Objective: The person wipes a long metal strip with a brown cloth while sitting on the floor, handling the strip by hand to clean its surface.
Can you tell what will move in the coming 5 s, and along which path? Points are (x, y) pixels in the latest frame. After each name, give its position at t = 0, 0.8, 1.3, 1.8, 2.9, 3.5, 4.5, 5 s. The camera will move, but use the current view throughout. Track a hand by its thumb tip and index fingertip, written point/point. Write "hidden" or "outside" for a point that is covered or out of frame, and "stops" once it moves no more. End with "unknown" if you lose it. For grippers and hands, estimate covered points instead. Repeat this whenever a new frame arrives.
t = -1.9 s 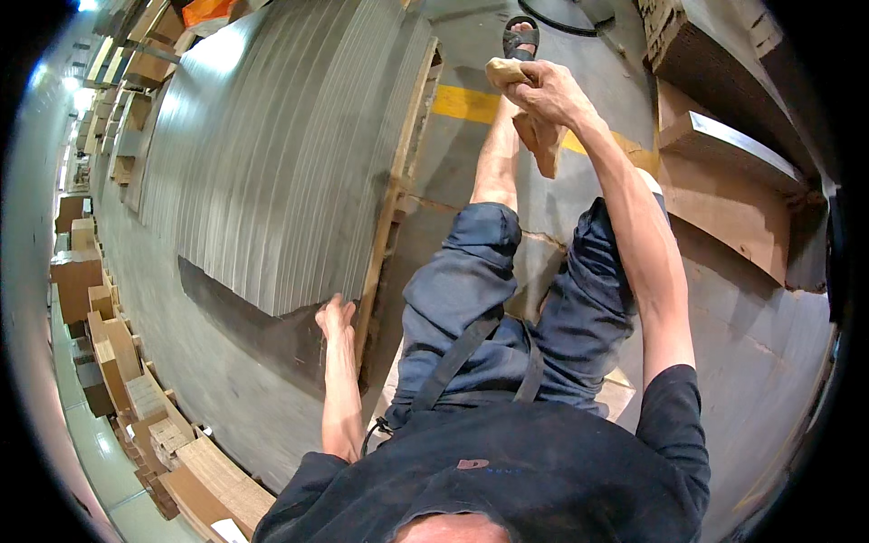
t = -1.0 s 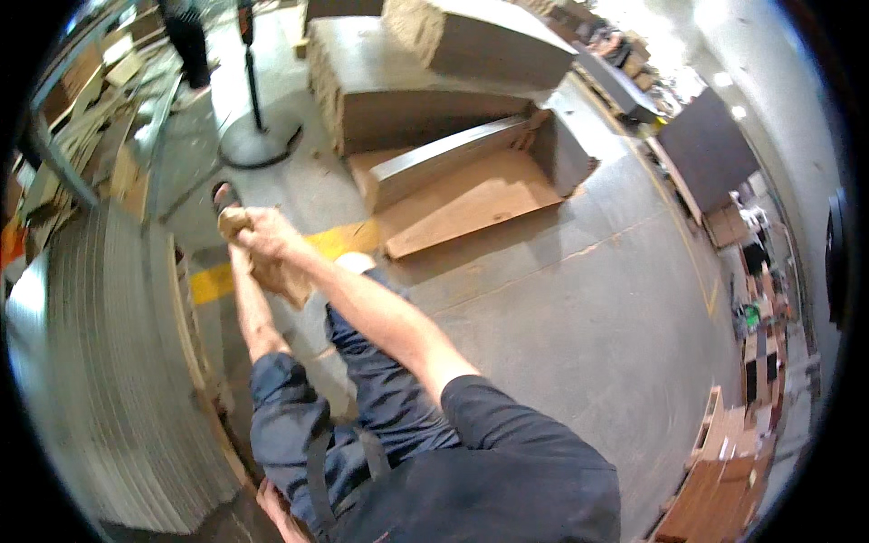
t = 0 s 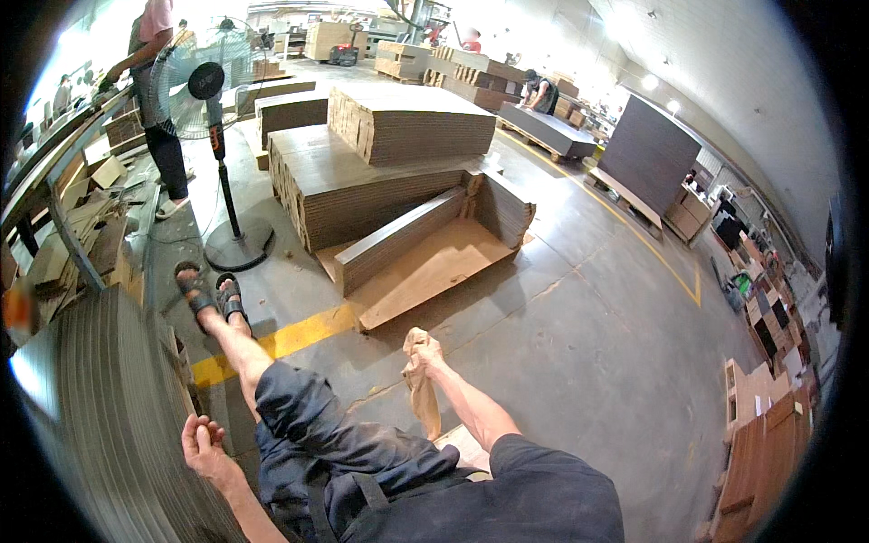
brown cloth: (420, 381) (365, 305) (365, 302) (401, 323) (413, 337) (317, 385) (302, 362) (379, 293)
long gray metal strip: (402, 221) (402, 221) (392, 232) (404, 284) (380, 323) (381, 316) (329, 338) (320, 371)
left hand: (199, 425)/(193, 414) (312, 380)/(313, 373) (314, 383)/(315, 376) (329, 367)/(332, 361) (321, 381)/(327, 382) (323, 381)/(321, 378) (296, 396)/(283, 378) (240, 484)/(233, 463)
right hand: (412, 347)/(412, 344) (359, 276)/(341, 249) (362, 274)/(351, 260) (358, 349)/(357, 334) (406, 334)/(407, 333) (348, 395)/(307, 371) (312, 366)/(304, 354) (394, 288)/(387, 285)

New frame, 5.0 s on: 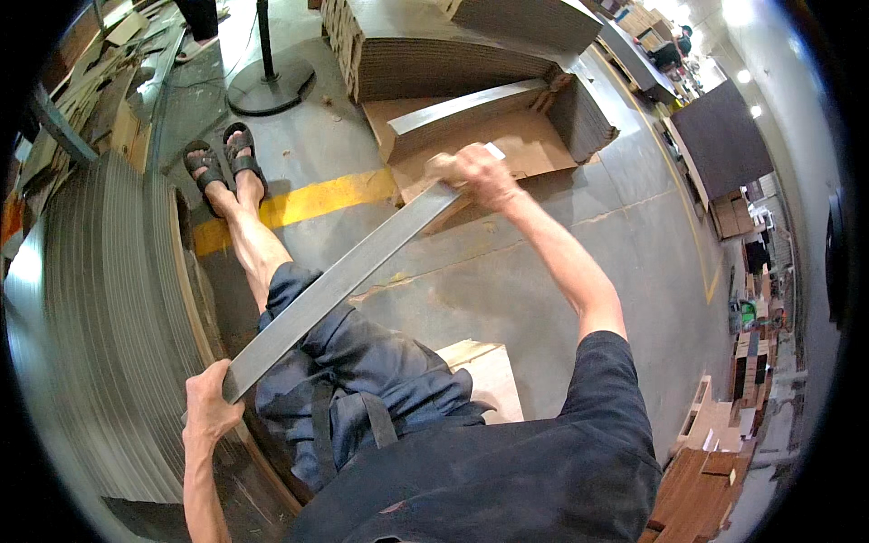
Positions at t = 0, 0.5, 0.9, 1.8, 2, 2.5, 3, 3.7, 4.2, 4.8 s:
brown cloth: (445, 174) (464, 165) (438, 145) (368, 230) (362, 233) (479, 217) (414, 292) (408, 293) (416, 287) (412, 279)
long gray metal strip: (356, 266) (386, 247) (419, 189) (299, 256) (293, 281) (287, 305) (206, 320) (187, 324) (196, 306) (204, 317)
left hand: (237, 395)/(231, 370) (266, 403)/(258, 375) (321, 313)/(314, 274) (233, 301)/(219, 242) (232, 332)/(224, 281) (230, 389)/(211, 356) (209, 387)/(187, 366) (188, 352)/(171, 342) (258, 459)/(246, 474) (234, 442)/(233, 451)
right hand: (464, 173)/(458, 167) (526, 150)/(501, 144) (469, 132)/(447, 130) (381, 236)/(362, 215) (372, 237)/(356, 219) (470, 218)/(475, 199) (408, 284)/(402, 271) (403, 297)/(398, 283) (394, 289)/(382, 278) (416, 300)/(410, 287)

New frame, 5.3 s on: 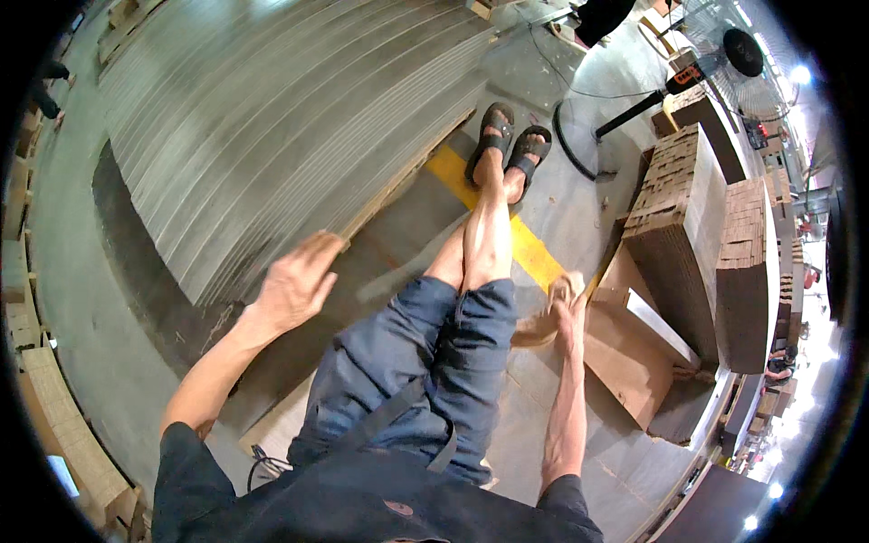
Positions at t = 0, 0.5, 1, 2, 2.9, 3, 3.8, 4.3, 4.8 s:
brown cloth: (550, 312) (484, 105) (489, 119) (580, 374) (608, 356) (609, 357) (511, 379) (546, 405) (517, 355)
long gray metal strip: (665, 329) (665, 329) (665, 329) (665, 329) (667, 352) (667, 356) (556, 368) (560, 367) (565, 370)
left hand: (326, 275)/(335, 241) (319, 247)/(334, 219) (316, 262)/(328, 237) (312, 237)/(329, 209) (364, 260)/(371, 234) (379, 261)/(387, 236) (514, 334)/(513, 341) stops
right hand: (559, 297)/(569, 282) (481, 110)/(487, 99) (486, 83)/(481, 76) (610, 339)/(632, 332) (625, 339)/(645, 323) (626, 343)/(646, 328) (542, 383)/(546, 379) (580, 405)/(576, 406) (528, 365)/(536, 343)

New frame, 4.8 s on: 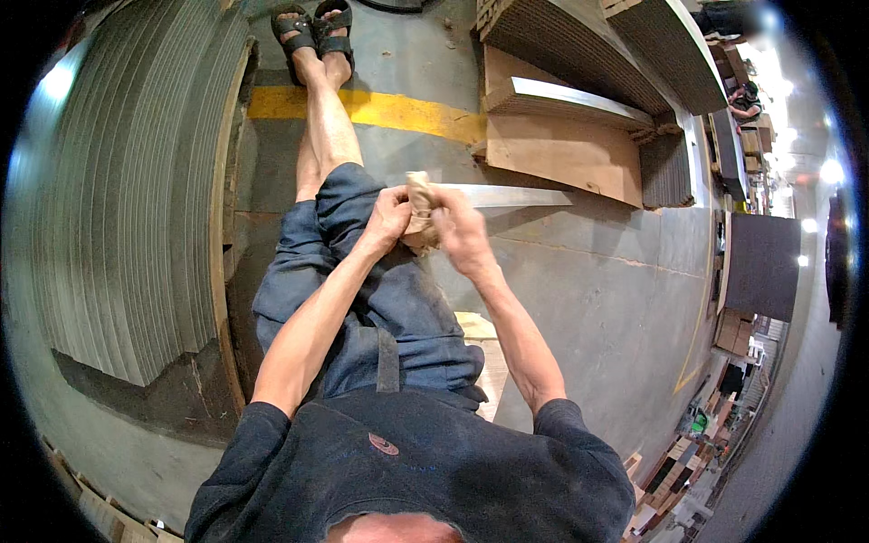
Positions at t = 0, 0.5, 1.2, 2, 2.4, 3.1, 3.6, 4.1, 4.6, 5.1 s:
brown cloth: (421, 213) (425, 212) (459, 205) (472, 212) (584, 228) (570, 184) (534, 112) (533, 157) (493, 176) (562, 217)
long gray metal strip: (486, 195) (484, 197) (465, 202) (422, 208) (392, 217) (398, 201) (525, 117) (446, 104) (384, 161) (337, 156)
left hand: (419, 198)/(424, 203) (421, 199)/(425, 205) (414, 209)/(415, 203) (318, 229)/(337, 194) (240, 261)/(258, 227) (272, 271)/(283, 234) (437, 201)/(444, 149) (375, 165)/(397, 102) (255, 204)/(278, 167) (237, 284)/(232, 263)
right hand: (441, 215)/(431, 188) (426, 224)/(422, 187) (438, 212)/(438, 183) (430, 203)/(435, 198) (578, 213)/(587, 195) (600, 193)/(594, 173) (573, 120)/(573, 110) (509, 168)/(513, 152) (490, 190)/(495, 187) (563, 202)/(569, 191)

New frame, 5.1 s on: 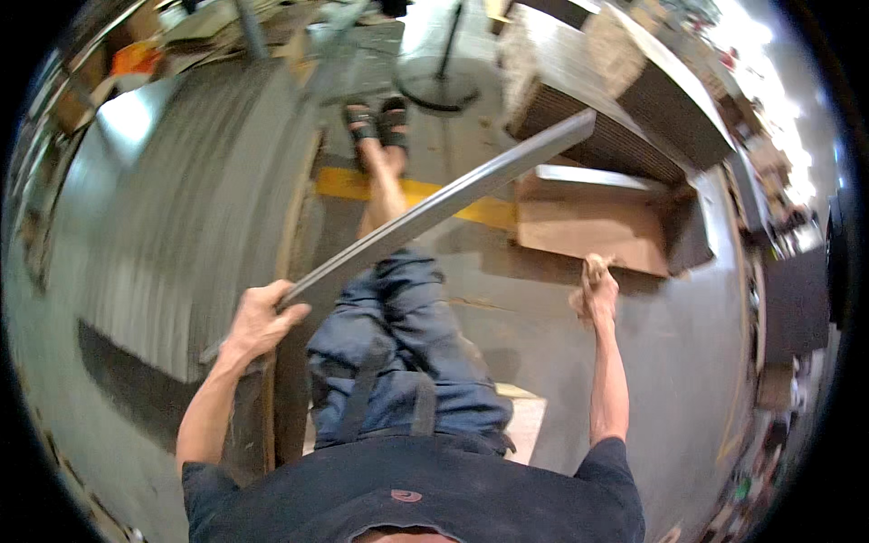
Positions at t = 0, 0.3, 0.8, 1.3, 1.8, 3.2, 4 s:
brown cloth: (588, 285) (512, 302) (493, 323) (494, 320) (501, 313) (541, 208) (517, 297)
long gray metal strip: (394, 233) (301, 222) (272, 212) (273, 237) stops
long gray metal strip: (604, 178) (604, 178) (604, 178) (604, 178) (604, 178) (613, 181) (583, 251)
left hand: (304, 310)/(302, 294) (284, 312)/(267, 277) (265, 278)/(243, 261) (282, 302)/(275, 280) (285, 302)/(288, 304) (309, 320)/(305, 318) (429, 250)/(430, 241)
right hand: (587, 271)/(593, 261) (522, 293)/(524, 280) (497, 319)/(501, 305) (490, 321)/(498, 306) (491, 324)/(495, 310) (555, 194)/(547, 172) (521, 274)/(512, 248)

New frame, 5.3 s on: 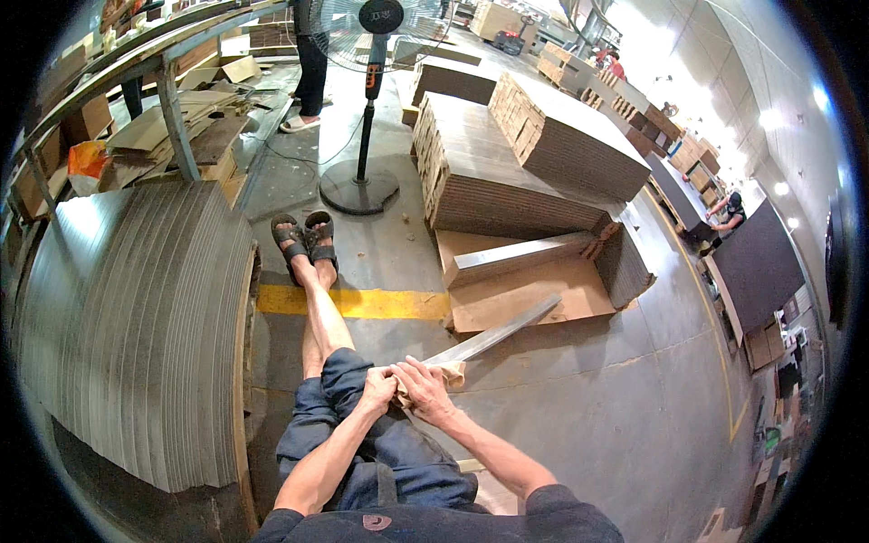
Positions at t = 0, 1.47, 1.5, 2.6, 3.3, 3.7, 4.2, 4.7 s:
brown cloth: (434, 380) (559, 338) (559, 338) (488, 301) (436, 363) (542, 333) (433, 352) (509, 345)
long gray metal strip: (472, 346) (422, 380) (425, 380) (518, 225) (375, 361) (362, 383) (342, 382) (340, 368)
left hand: (398, 377)/(405, 377) (267, 442)/(280, 417) (271, 445)/(284, 419) (438, 376)/(433, 337) (281, 367)/(299, 328) (276, 415)/(275, 382) (341, 392)/(333, 369) (330, 401)/(319, 377)
right hand: (409, 398)/(395, 370) (576, 316)/(575, 311) (578, 317)/(573, 313) (487, 283)/(503, 260) (419, 361)/(414, 348) (544, 339)/(553, 321) (430, 339)/(437, 321) (512, 327)/(515, 321)

